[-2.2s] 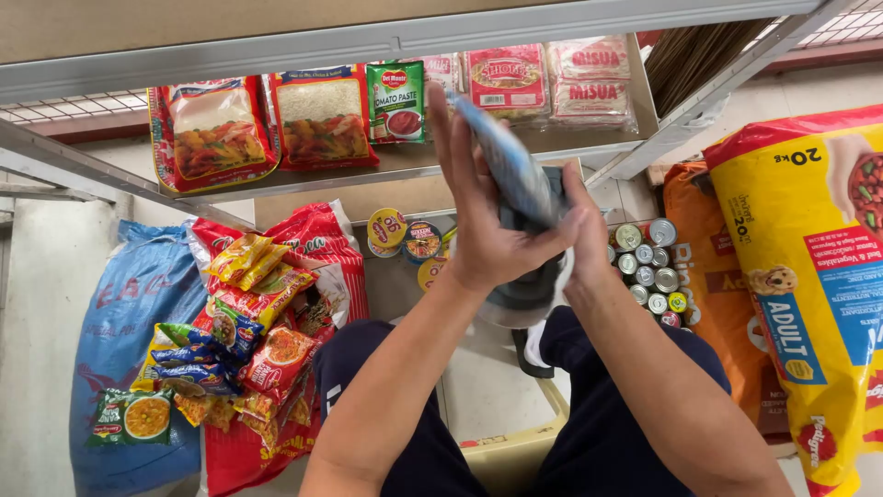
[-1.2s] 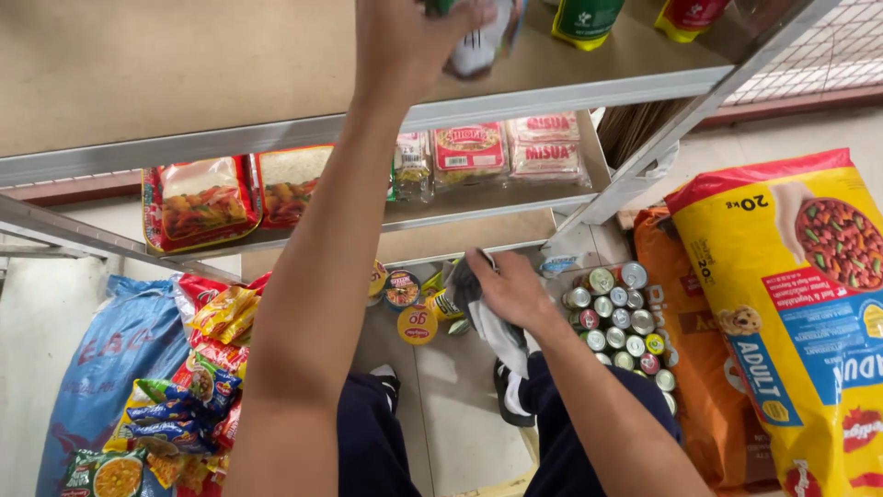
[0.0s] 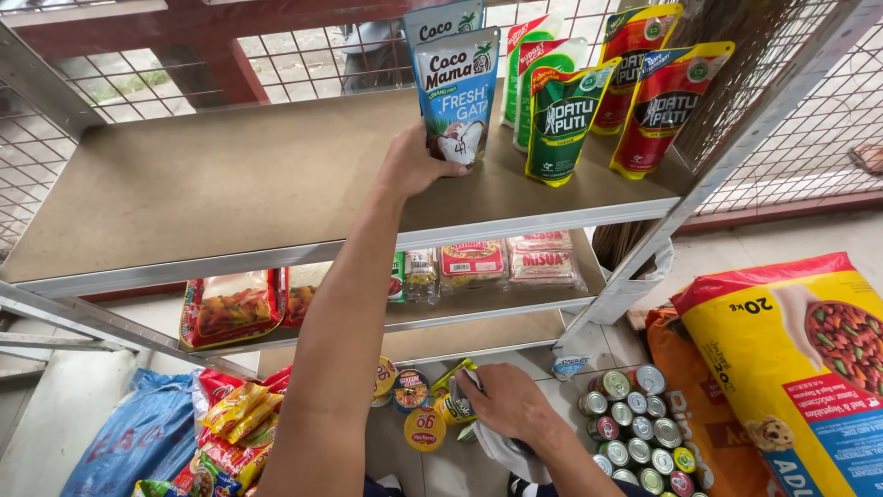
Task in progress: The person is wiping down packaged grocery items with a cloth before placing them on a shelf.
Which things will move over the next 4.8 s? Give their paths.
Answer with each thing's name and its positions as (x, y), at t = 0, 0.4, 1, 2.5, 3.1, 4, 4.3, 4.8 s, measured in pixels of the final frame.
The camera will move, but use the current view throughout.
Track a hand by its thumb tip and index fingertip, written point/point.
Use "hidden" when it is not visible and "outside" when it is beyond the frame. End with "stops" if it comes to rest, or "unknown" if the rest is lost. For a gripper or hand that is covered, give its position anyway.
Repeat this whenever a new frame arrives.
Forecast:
blue Coco Mama pouch: (458, 99) (454, 98) (448, 103) hidden (267, 253) hidden hidden hidden
blue Coco Mama pouch: (570, 366) (570, 366) (570, 366) (486, 246) (458, 407) (410, 331) (447, 314) (444, 322)
gray and white cloth: (494, 435) (498, 443) (507, 462) hidden (484, 459) (493, 366) (443, 371) (423, 394)
left hand: (461, 175)/(447, 137) (461, 175)/(445, 136) (457, 177)/(442, 139) (482, 278)/(479, 260) (439, 384)/(421, 357) (432, 346)/(415, 320) (426, 334)/(452, 331) (368, 336)/(444, 327)
right hand: (460, 376)/(487, 402) (462, 381)/(487, 403) (459, 402)/(491, 420) outside (439, 416)/(446, 416) (509, 313)/(511, 329) (455, 409)/(454, 365) (425, 450)/(411, 390)

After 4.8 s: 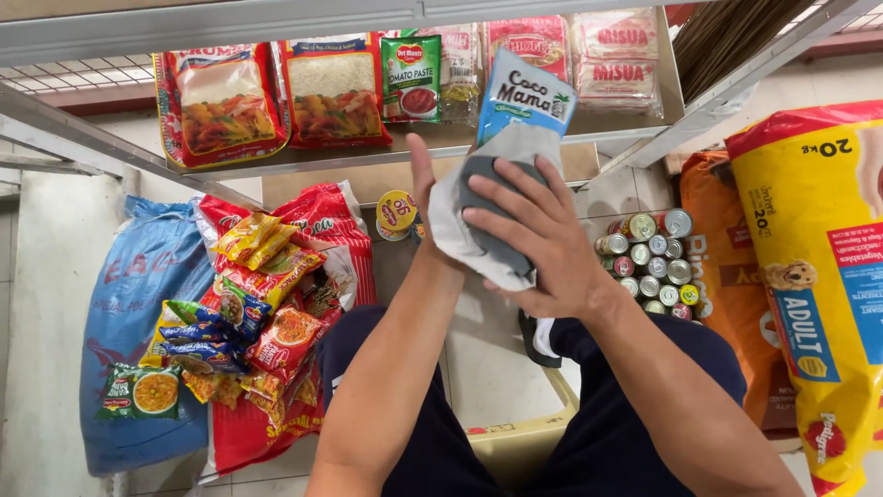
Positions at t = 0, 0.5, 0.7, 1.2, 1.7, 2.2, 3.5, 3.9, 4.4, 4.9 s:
blue Coco Mama pouch: (521, 117) (522, 113) (519, 120) (532, 117) (537, 114) (519, 124) (512, 161) (509, 151) (517, 157) (514, 125)
gray and white cloth: (490, 207) (522, 165) (531, 161) (497, 206) (502, 195) (528, 158) (563, 123) (540, 135) (568, 120) (535, 162)
left hand: (410, 144)/(511, 133) (405, 147)/(506, 142) (413, 149)/(507, 135) (401, 162)/(489, 144) (399, 154)/(509, 148) (394, 157)/(504, 148) (403, 150)/(515, 128) (397, 151)/(505, 131) (406, 159)/(507, 132) (396, 151)/(506, 127)
right hand: (489, 269)/(474, 202) (506, 222)/(499, 160) (506, 221)/(499, 157) (486, 263)/(470, 188) (490, 246)/(471, 189) (508, 214)/(494, 162) (536, 158)/(526, 120) (514, 179)/(500, 143) (540, 161)/(526, 116) (513, 220)/(490, 167)

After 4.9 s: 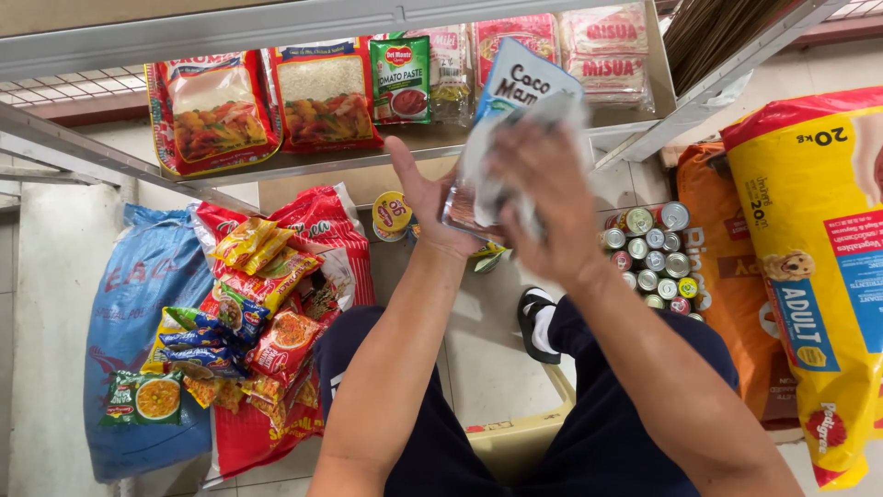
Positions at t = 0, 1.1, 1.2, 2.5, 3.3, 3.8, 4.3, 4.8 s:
blue Coco Mama pouch: (505, 121) (502, 126) (502, 124) (505, 136) (525, 129) (518, 179) (513, 179) (512, 139)
gray and white cloth: (524, 159) (539, 176) (515, 216) (557, 135) (506, 208) (554, 129) (554, 138) (542, 150)
left hand: (388, 150)/(497, 123) (369, 154)/(486, 108) (371, 158)/(472, 113) (380, 143)/(499, 115) (397, 141)/(513, 132) (419, 145)/(526, 135) (423, 142)/(531, 143) (399, 144)/(511, 128)
right hand: (504, 217)/(480, 165) (545, 233)/(516, 180) (523, 262)/(492, 212) (564, 155)/(555, 119) (488, 243)/(477, 205) (524, 164)/(514, 146) (513, 181)/(502, 149) (501, 198)/(488, 160)

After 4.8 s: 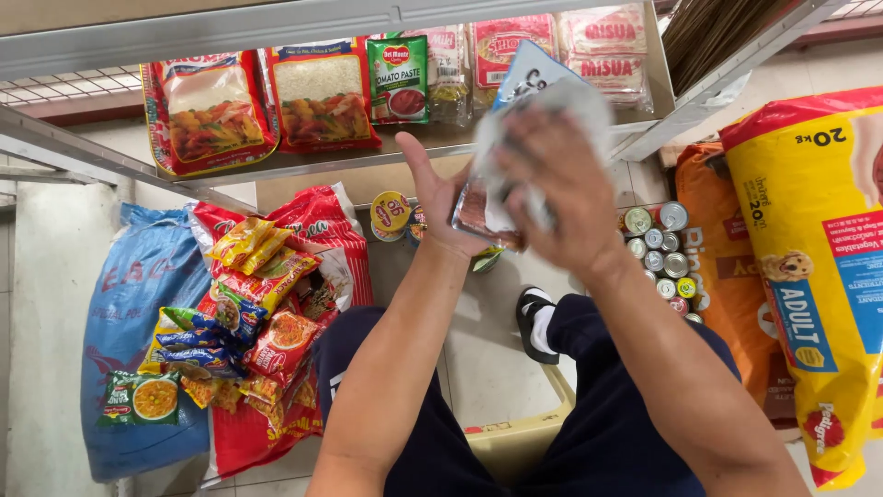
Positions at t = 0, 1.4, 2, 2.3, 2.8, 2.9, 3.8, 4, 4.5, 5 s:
blue Coco Mama pouch: (510, 138) (534, 110) (502, 118) (509, 137) (508, 129) (518, 134) (515, 151) (536, 117) (512, 131) (496, 113)
gray and white cloth: (541, 149) (524, 172) (480, 218) (558, 129) (595, 135) (599, 115) (545, 125) (499, 191) (589, 117) (488, 214)
left hand: (397, 144)/(509, 126) (394, 150)/(501, 143) (370, 143)/(496, 115) (382, 146)/(509, 113) (377, 140)/(512, 109) (389, 140)/(524, 111) (396, 146)/(508, 127) (392, 141)/(499, 141) (378, 145)/(484, 142) (356, 146)/(464, 108)
right hand: (500, 197)/(487, 159) (482, 212)/(474, 170) (469, 275)/(449, 217) (539, 165)/(524, 118) (610, 148)/(583, 112) (592, 136)/(569, 103) (508, 168)/(499, 137) (497, 236)/(468, 203) (607, 160)/(566, 137) (492, 264)/(477, 211)

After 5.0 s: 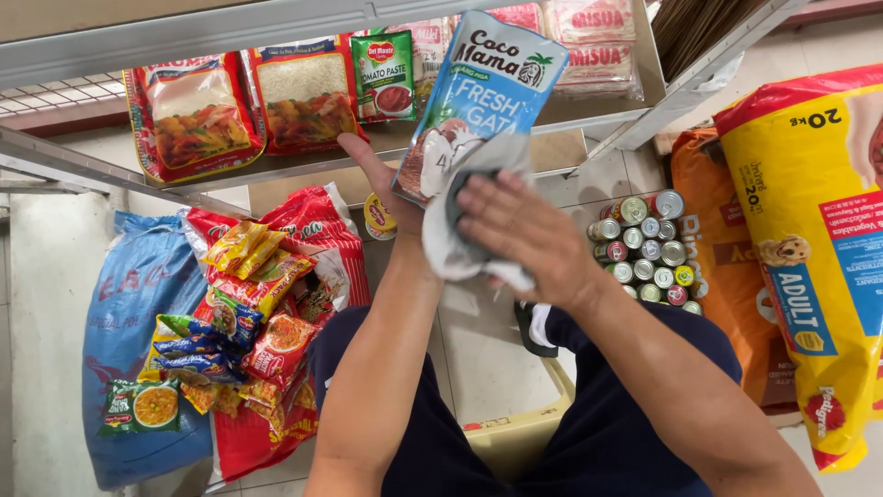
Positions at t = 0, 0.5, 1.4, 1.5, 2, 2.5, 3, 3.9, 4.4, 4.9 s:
blue Coco Mama pouch: (483, 110) (508, 111) (527, 113) (522, 115) (498, 147) (498, 152) (514, 118) (499, 114) (501, 118) (485, 111)
gray and white cloth: (476, 214) (472, 212) (492, 190) (519, 159) (533, 130) (533, 115) (520, 151) (471, 221) (490, 209) (494, 190)
left hand: (343, 148)/(451, 106) (362, 136)/(488, 130) (376, 147)/(498, 139) (380, 145)/(501, 129) (374, 149)/(496, 131) (383, 144)/(503, 130) (383, 147)/(493, 142) (367, 137)/(491, 117) (370, 140)/(480, 123) (360, 151)/(466, 106)
right hand: (481, 264)/(465, 211) (466, 256)/(448, 209) (471, 232)/(459, 199) (491, 194)/(482, 165) (504, 165)/(497, 135) (516, 141)/(499, 106) (490, 195)/(476, 146) (482, 274)/(448, 226) (495, 258)/(469, 206) (495, 232)/(466, 182)

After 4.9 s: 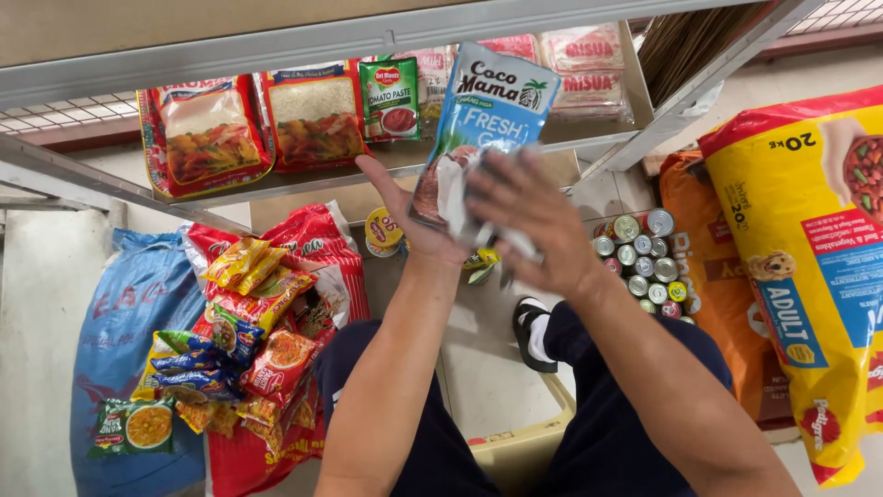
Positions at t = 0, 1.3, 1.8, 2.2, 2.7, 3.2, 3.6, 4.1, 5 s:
blue Coco Mama pouch: (483, 135) (516, 133) (499, 138) (494, 140) (482, 142) (481, 142) (479, 141) (512, 131) (524, 133)
gray and white cloth: (494, 207) (496, 195) (477, 217) (510, 173) (495, 194) (495, 198) (493, 196) (495, 192) (491, 211)
left hand: (364, 172)/(465, 130) (389, 168)/(495, 149) (377, 155)/(490, 146) (376, 179)/(476, 150) (364, 171)/(468, 142) (352, 171)/(464, 135) (363, 175)/(467, 138) (387, 175)/(483, 153) (388, 170)/(506, 161)
right hand: (495, 247)/(467, 200) (475, 237)/(463, 200) (465, 260)/(444, 224) (489, 218)/(474, 175) (477, 241)/(463, 197) (471, 244)/(460, 203) (475, 231)/(465, 193) (473, 234)/(458, 200) (460, 261)/(448, 213)

